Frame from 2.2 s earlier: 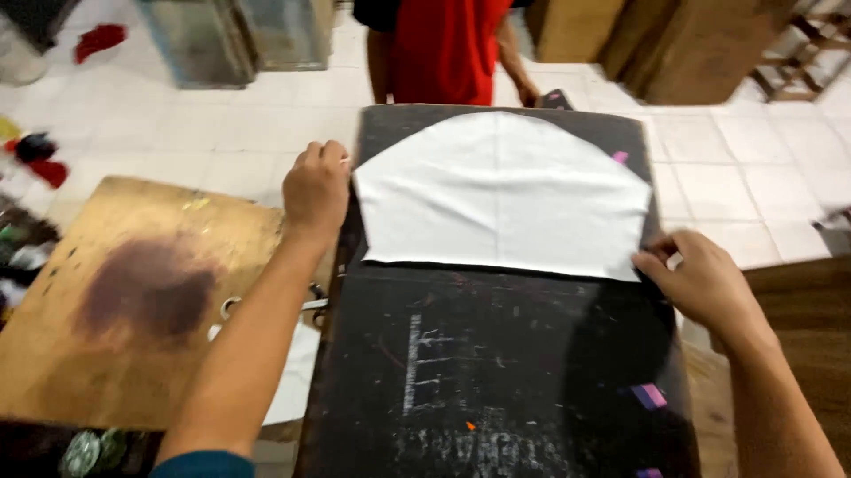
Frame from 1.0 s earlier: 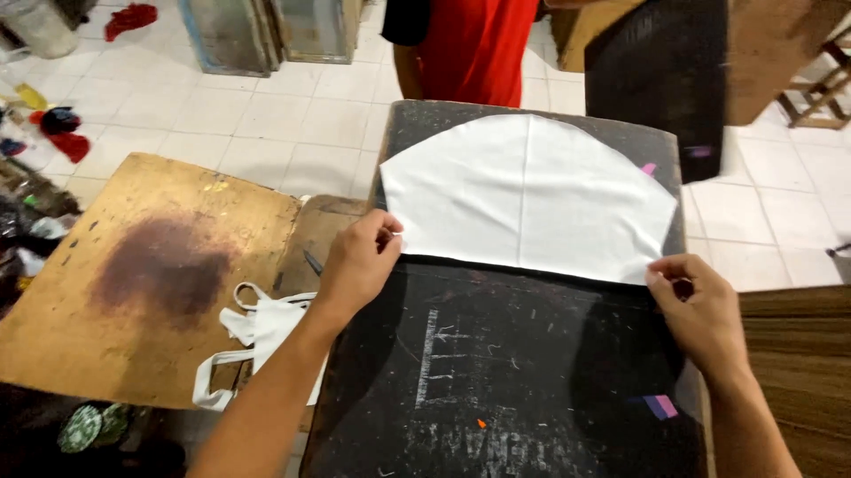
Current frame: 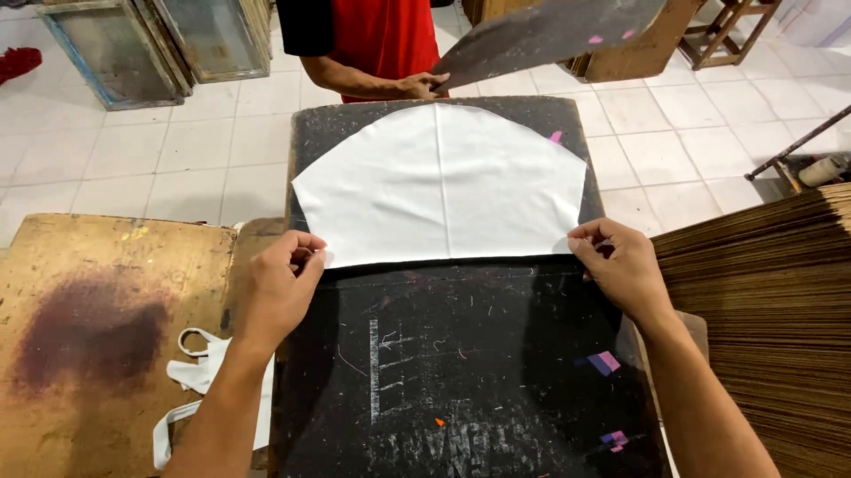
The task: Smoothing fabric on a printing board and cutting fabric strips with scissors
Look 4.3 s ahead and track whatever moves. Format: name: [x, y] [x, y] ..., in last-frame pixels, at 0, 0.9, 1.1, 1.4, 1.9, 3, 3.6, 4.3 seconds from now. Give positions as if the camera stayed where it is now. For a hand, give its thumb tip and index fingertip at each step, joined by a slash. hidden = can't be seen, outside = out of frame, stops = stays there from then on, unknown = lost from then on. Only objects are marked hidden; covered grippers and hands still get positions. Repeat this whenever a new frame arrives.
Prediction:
left hand: [320, 256]/[322, 249] [317, 263]/[319, 258] [316, 268]/[318, 263] [319, 271]/[318, 267] [319, 272]/[320, 273] [434, 272]/[418, 278] [458, 309]/[454, 253] [388, 210]/[357, 168]
right hand: [574, 242]/[572, 237] [579, 255]/[580, 247] [581, 262]/[584, 255] [581, 264]/[584, 264] [583, 261]/[588, 261] [473, 271]/[471, 273] [466, 298]/[462, 253] [489, 226]/[476, 182]

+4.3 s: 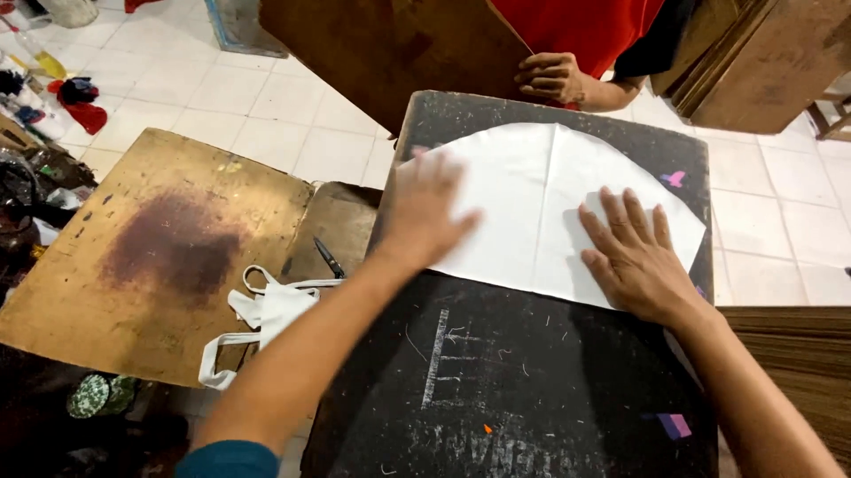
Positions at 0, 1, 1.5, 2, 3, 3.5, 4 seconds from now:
white fabric sleeve panel: [283, 316] [283, 316] [283, 316] [283, 316] [283, 316] [254, 339] [63, 261]
left hand: [484, 210]/[462, 161] [487, 238]/[501, 202] [338, 287]/[324, 236] [284, 379]/[286, 377] [312, 385]/[306, 386] [273, 346]/[281, 349] [36, 221]/[69, 208]
right hand: [582, 252]/[578, 204] [507, 316]/[498, 262] [747, 413]/[761, 377] outside outside outside unknown

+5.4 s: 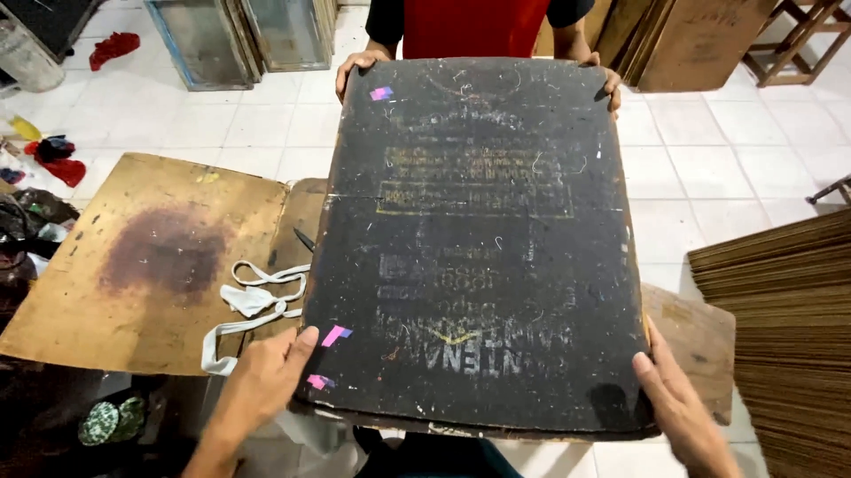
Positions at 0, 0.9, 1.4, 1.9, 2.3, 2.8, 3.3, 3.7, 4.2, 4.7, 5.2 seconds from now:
white fabric sleeve panel: hidden [487, 376] [500, 182] [480, 143] outside [470, 112] [475, 128] [478, 122] [474, 122] [474, 118] [475, 115]
black printing board with yellow marks: [479, 232] [472, 198] stops
left hand: [310, 332]/[292, 355] [545, 202]/[561, 68] [391, 194]/[369, 210] [317, 54]/[302, 75] outside [370, 143]/[358, 124] [368, 99]/[363, 99] [374, 92]/[367, 92] [329, 100]/[314, 107] [368, 158]/[356, 168] [363, 159]/[360, 155]
right hand: [642, 355]/[643, 312] [463, 224]/[458, 193] unknown

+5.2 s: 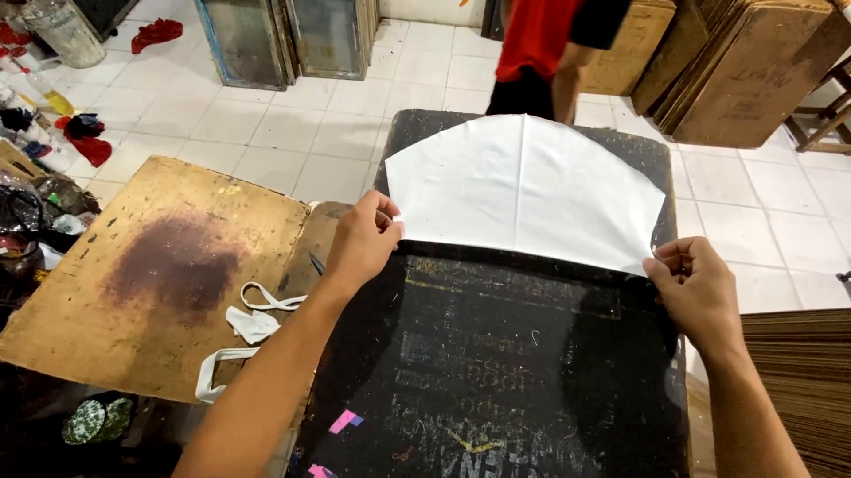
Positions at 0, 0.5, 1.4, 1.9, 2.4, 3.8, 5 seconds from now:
white fabric sleeve panel: [521, 193] [521, 198] [518, 211] [523, 213] [525, 213] [533, 214] [524, 216]
left hand: [397, 226]/[395, 221] [394, 237]/[394, 231] [389, 251]/[389, 244] [392, 254]/[389, 253] [373, 230]/[366, 234] [417, 171]/[408, 171] [499, 199]/[489, 160]
right hand: [648, 264]/[658, 259] [644, 279]/[649, 273] [648, 308]/[649, 300] [646, 306]/[653, 311] [651, 306]/[656, 308] [517, 338]/[517, 279] [532, 269]/[525, 226]

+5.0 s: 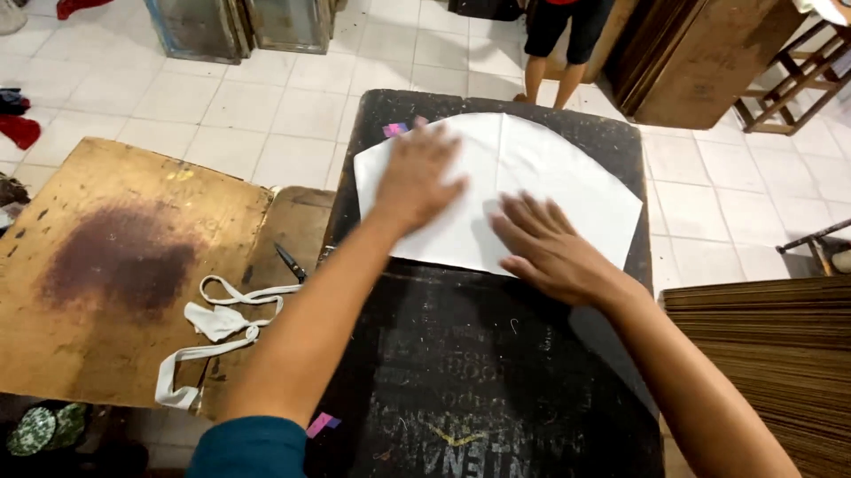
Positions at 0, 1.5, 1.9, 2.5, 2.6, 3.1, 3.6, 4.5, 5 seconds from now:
small knotted white fabric scrap: [215, 320] [215, 320] [158, 277] [117, 350] [131, 343] [150, 373] [148, 337] [140, 337] [142, 354]
left hand: [470, 184]/[459, 142] [258, 316]/[260, 315] [157, 271]/[166, 259] [94, 357]/[132, 311] [100, 360]/[137, 308] [120, 358]/[136, 355] [130, 368]/[146, 373] [127, 382]/[142, 366] [131, 365]/[149, 360]
right hand: [504, 255]/[497, 211] [396, 404]/[399, 333] unknown

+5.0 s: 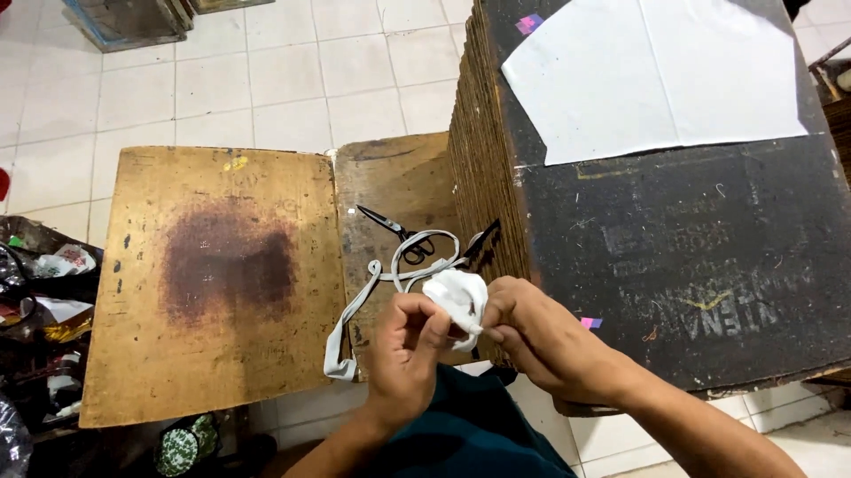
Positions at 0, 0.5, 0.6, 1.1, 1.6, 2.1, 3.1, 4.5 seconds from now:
small knotted white fabric scrap: [457, 303] [467, 285] [472, 294] [470, 314] [459, 286] [444, 292] [455, 299] [436, 300]
left hand: [442, 318]/[441, 312] [478, 326]/[468, 299] [472, 320]/[470, 299] [462, 318]/[463, 313] [464, 337]/[457, 322] [458, 335]/[451, 313] [461, 333]/[464, 325] [450, 335]/[448, 333]
right hand: [500, 327]/[492, 333] [491, 307]/[490, 316] [489, 306]/[489, 311] [485, 305]/[481, 304] [474, 328]/[484, 312] [473, 338]/[476, 323] [470, 335]/[482, 327] [466, 336]/[473, 327]

